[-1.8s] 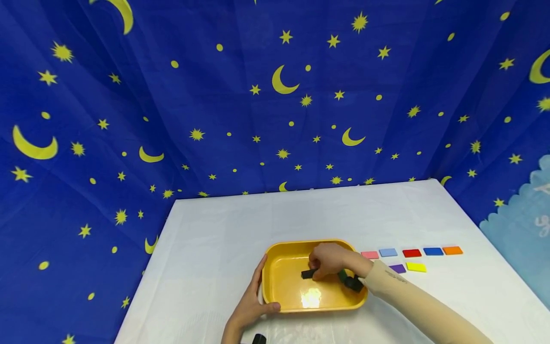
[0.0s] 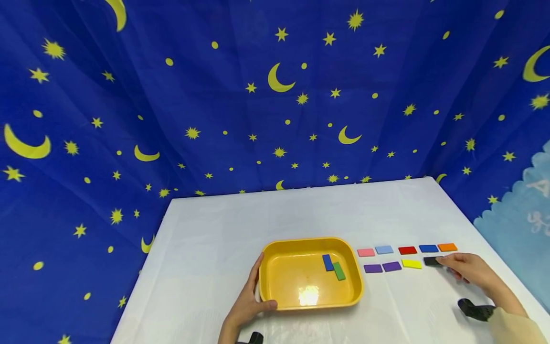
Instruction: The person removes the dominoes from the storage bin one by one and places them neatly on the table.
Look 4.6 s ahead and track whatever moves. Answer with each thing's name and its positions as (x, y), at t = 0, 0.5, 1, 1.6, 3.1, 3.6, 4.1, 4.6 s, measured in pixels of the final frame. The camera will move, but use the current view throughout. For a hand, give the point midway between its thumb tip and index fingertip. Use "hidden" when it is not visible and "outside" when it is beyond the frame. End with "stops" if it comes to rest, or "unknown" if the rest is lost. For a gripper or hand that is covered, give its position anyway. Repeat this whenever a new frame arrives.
green domino: (339, 271) (339, 271) (339, 271) (339, 271) (324, 273) (319, 277) (317, 277) (318, 261)

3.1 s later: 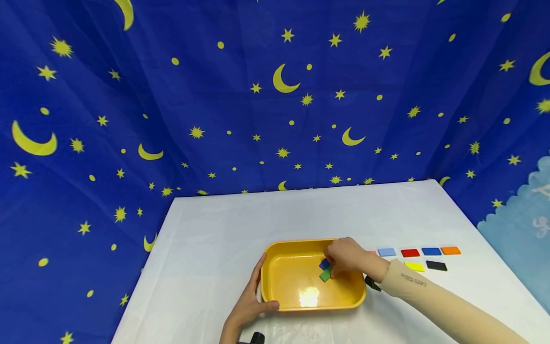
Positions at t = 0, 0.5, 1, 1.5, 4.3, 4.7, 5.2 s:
green domino: (327, 274) (322, 278) (320, 278) (321, 262) (454, 266) stops

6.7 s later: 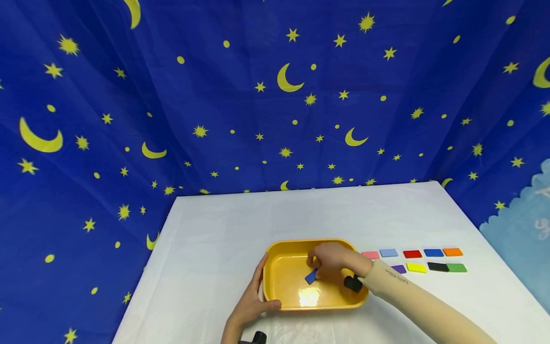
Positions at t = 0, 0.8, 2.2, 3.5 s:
blue domino: (312, 276) (309, 273) (380, 284) (381, 288)
right hand: (312, 273) (313, 277) (386, 285) (390, 291)

